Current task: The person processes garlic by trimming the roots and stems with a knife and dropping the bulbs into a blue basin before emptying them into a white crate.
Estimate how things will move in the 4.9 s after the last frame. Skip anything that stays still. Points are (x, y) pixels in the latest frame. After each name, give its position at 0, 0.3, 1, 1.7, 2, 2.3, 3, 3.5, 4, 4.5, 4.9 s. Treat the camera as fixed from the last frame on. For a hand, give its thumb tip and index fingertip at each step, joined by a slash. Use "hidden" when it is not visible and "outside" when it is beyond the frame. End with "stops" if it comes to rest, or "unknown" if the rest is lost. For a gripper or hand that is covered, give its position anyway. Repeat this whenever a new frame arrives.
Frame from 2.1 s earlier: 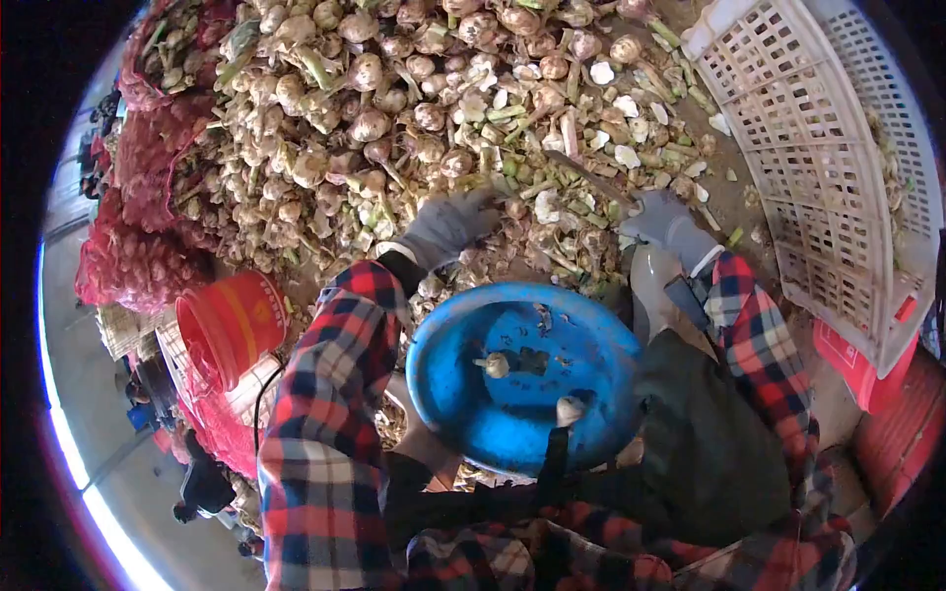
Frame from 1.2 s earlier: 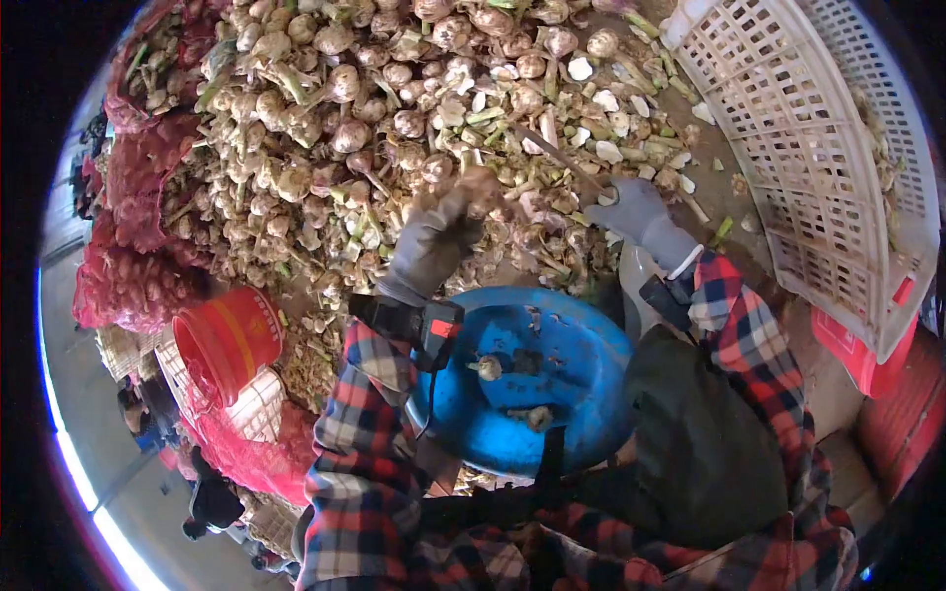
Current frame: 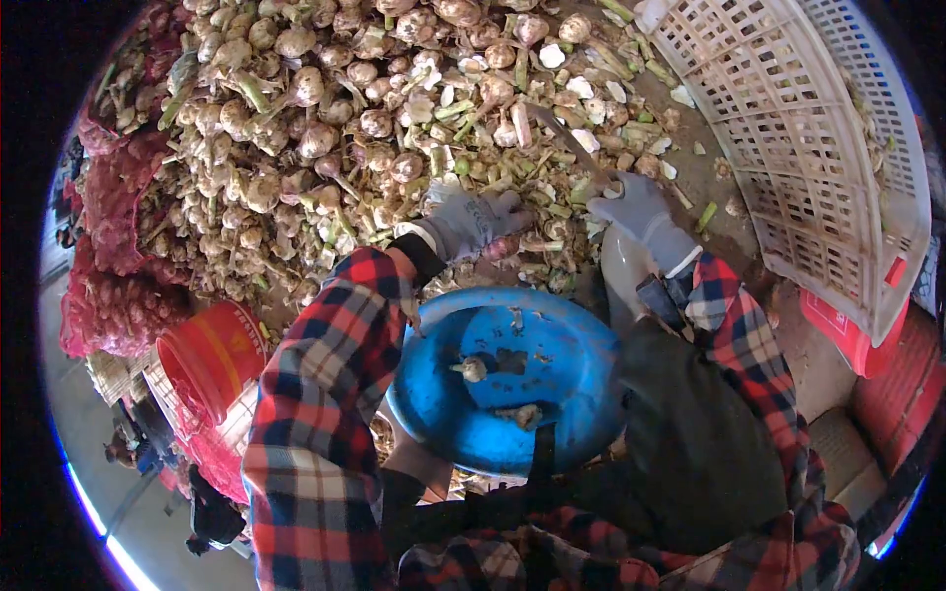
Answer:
knife: (579, 151) (590, 148) (565, 127) (495, 204) (486, 215) (503, 196) (540, 156) (580, 148) (610, 125) (560, 157) (488, 177)
long-stemmed garlic bulb: (500, 244) (476, 204) (525, 176) (463, 220) (460, 219) (484, 229) (527, 222) (479, 211) (555, 392) stops
small garlic bulb: hidden hidden hidden hidden hidden hidden hidden hidden hidden (511, 141) (479, 163)
left hand: (502, 241)/(524, 216) (490, 227)/(489, 200) (435, 224)/(399, 185) (467, 216)/(477, 216) (470, 225)/(484, 220) (478, 258)/(485, 208) (512, 204)/(540, 207) (473, 167)/(522, 181) (518, 162)/(503, 144) (526, 155)/(522, 144) (503, 200)/(506, 181)
right hand: (590, 211)/(605, 188) (596, 205)/(605, 193) (544, 161)/(532, 161) (538, 230)/(533, 200) (537, 228)/(528, 203) (587, 201)/(594, 196) (576, 196)/(574, 170) (603, 197)/(601, 170) (612, 174)/(612, 167) (568, 185)/(579, 167) (537, 200)/(534, 170)

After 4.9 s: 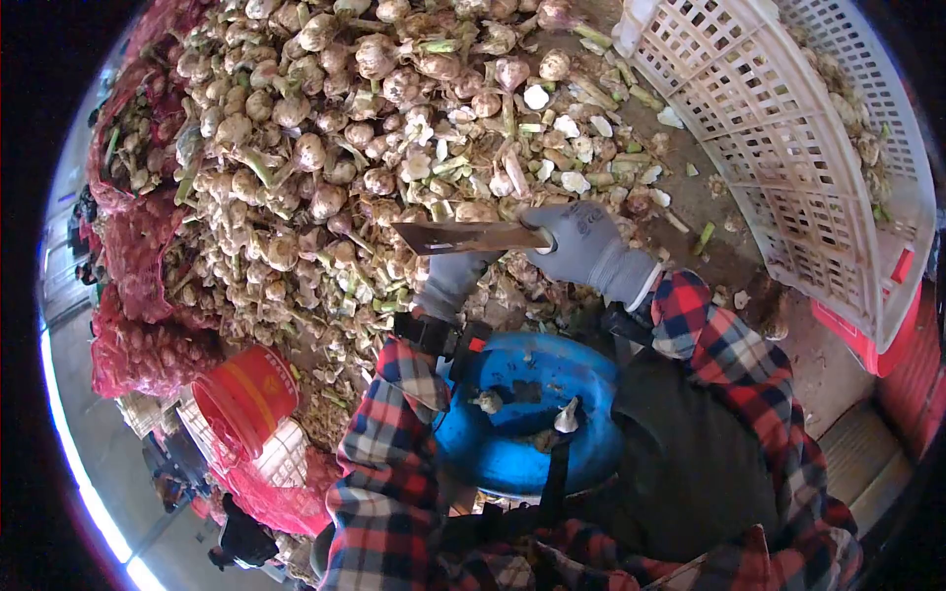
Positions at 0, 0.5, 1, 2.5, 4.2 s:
knife: (480, 236) (566, 167) (513, 199) (454, 275) (433, 245)
small garlic bulb: (476, 216) (537, 211) (506, 256) (533, 415) (533, 415)
garlic bulb: hidden hidden hidden (449, 235) (566, 412)
left hand: (499, 252)/(501, 233) (536, 244)/(517, 193) (496, 250)/(506, 238) (471, 259)/(463, 239) (437, 269)/(449, 257)
right hand: (527, 254)/(523, 224) (549, 206)/(541, 202) (541, 239)/(550, 210) (514, 275)/(499, 246) (488, 250)/(486, 228)

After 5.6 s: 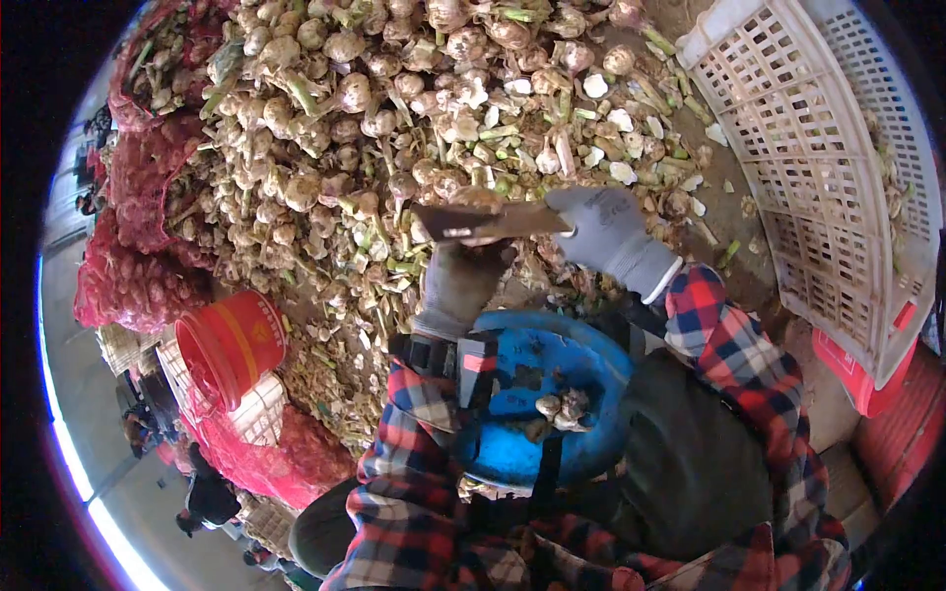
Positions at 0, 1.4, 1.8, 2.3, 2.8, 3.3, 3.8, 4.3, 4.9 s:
knife: (500, 222) (562, 187) (508, 192) (462, 243) (488, 223) (487, 239) (567, 156) (521, 202) (544, 181)
garlic bulb: (476, 205) (477, 412) stops
large garlic bulb: hidden (335, 189) (453, 189) (465, 210) (481, 230) (474, 228) (541, 217) (501, 239) (581, 383)
left hand: (503, 247)/(496, 227) (342, 194)/(350, 196) (464, 225)/(472, 217) (469, 254)/(475, 234) (506, 257)/(503, 253) (509, 265)/(500, 241) (503, 243)/(492, 190) (513, 265)/(522, 253) (362, 222)/(345, 200)
right hand: (558, 231)/(556, 210) (579, 215)/(592, 194) (539, 227)/(548, 203) (531, 250)/(521, 220) (547, 237)/(539, 215) (544, 240)/(534, 219) (554, 187)/(548, 194) (572, 216)/(561, 203) (566, 220)/(578, 204)

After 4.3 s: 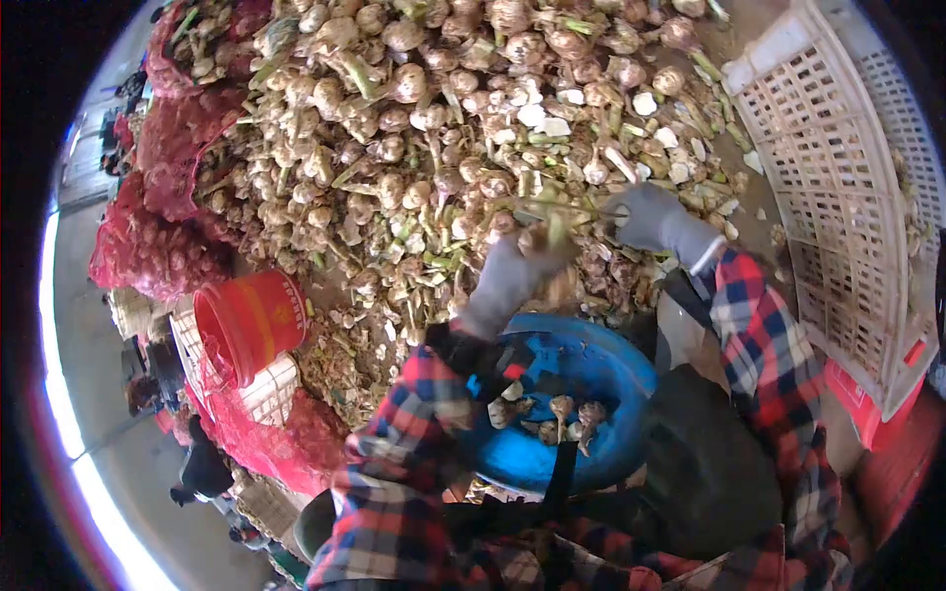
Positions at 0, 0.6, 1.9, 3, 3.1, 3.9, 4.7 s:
knife: (569, 210) (591, 191) (546, 183) (535, 225) (525, 237) (548, 236) (623, 146)
large garlic bulb: (544, 244) (606, 393) stops
garlic bulb: (390, 189) (393, 186) (547, 251) (567, 427) stops
pale garlic bulb: hidden hidden hidden (495, 228) (493, 234) (526, 246) (569, 202)
left hand: (561, 270)/(569, 259) (405, 213)/(388, 189) (553, 253)/(551, 227) (518, 246)/(510, 233) (517, 249)/(511, 231) (550, 256)/(538, 239) (540, 216)/(547, 201)
right hand: (618, 228)/(607, 214) (610, 232)/(621, 218) (574, 236)/(569, 207) (567, 257)/(572, 232) (568, 262)/(568, 237) (594, 255)/(591, 236) (591, 215)/(588, 200)

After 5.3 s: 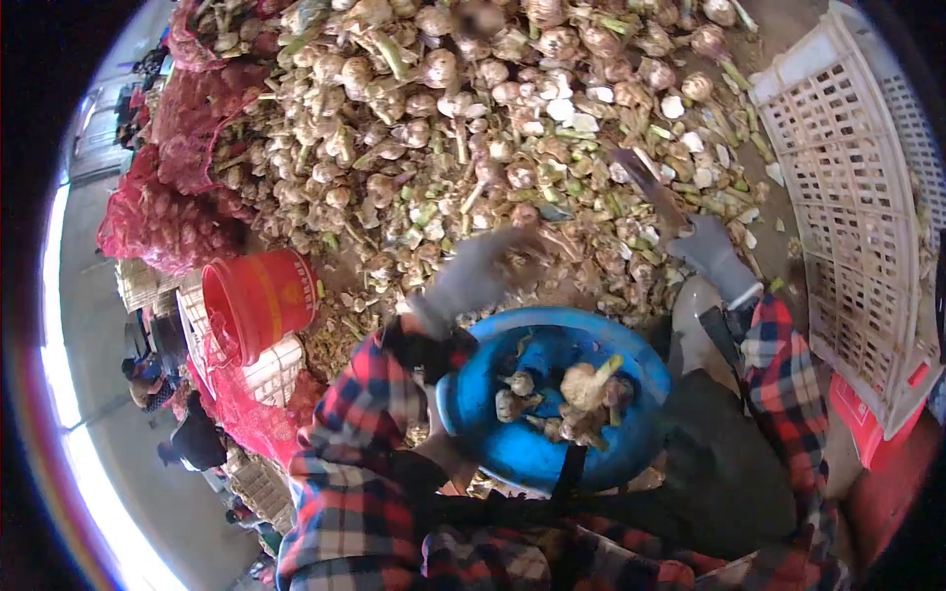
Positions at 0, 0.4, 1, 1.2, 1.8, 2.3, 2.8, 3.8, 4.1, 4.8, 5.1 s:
knife: (655, 192) (644, 206) (532, 230) (535, 237) (541, 260) hidden hidden (543, 245) hidden hidden hidden
purple-stemmed garlic bulb: hidden (385, 176) (532, 264) (527, 262) (526, 225) (515, 266) (590, 363) stops
garlic bulb: hidden hidden hidden hidden hidden hidden hidden (519, 234) (558, 314) (602, 419) (602, 419)
left hand: (523, 268)/(525, 235) (405, 189)/(371, 188) (527, 247)/(532, 240) (538, 243)/(547, 238) (556, 262)/(557, 237) (563, 289)/(571, 266) (381, 280)/(364, 273) (536, 274)/(541, 256) (577, 318)/(587, 290) (501, 185)/(471, 163) (512, 181)/(495, 144)
right hand: (668, 247)/(681, 229) (662, 253)/(677, 231) (600, 246)/(595, 230) (665, 237)/(668, 226) (601, 268)/(599, 242) (658, 236)/(662, 217) (656, 241)/(668, 221) (598, 259)/(596, 233) (686, 240)/(692, 223) (698, 275)/(713, 254) (696, 274)/(712, 254)

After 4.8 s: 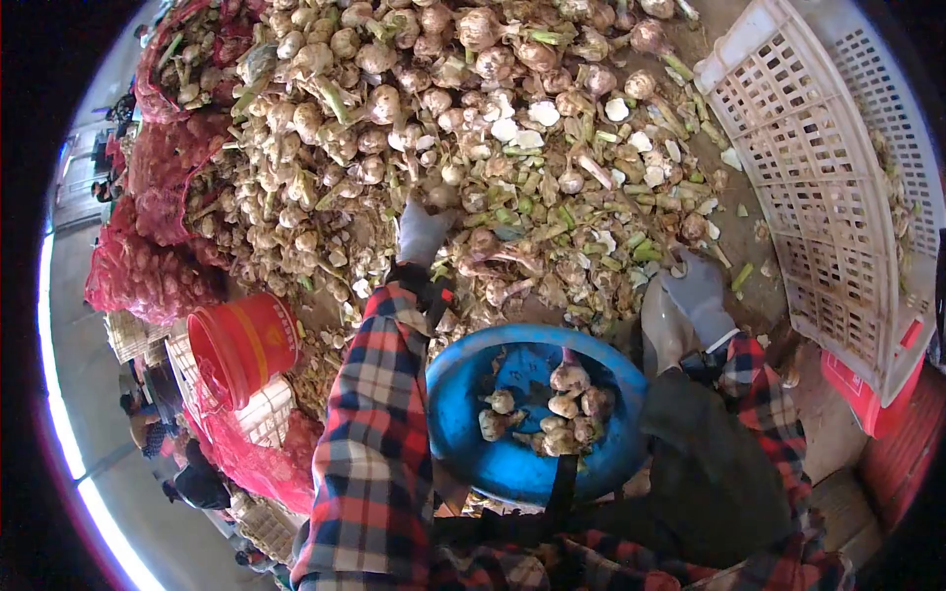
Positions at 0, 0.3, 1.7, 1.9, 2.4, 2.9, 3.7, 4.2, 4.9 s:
small garlic bulb: (440, 195) (449, 199) (203, 341) hidden hidden hidden hidden hidden hidden
left hand: (453, 212)/(424, 194) (461, 207)/(442, 173) (346, 350)/(352, 350) (417, 359)/(397, 342) (340, 330)/(325, 321) (320, 306)/(301, 287) (447, 332)/(465, 315) (430, 260)/(428, 231) (451, 310)/(474, 287)

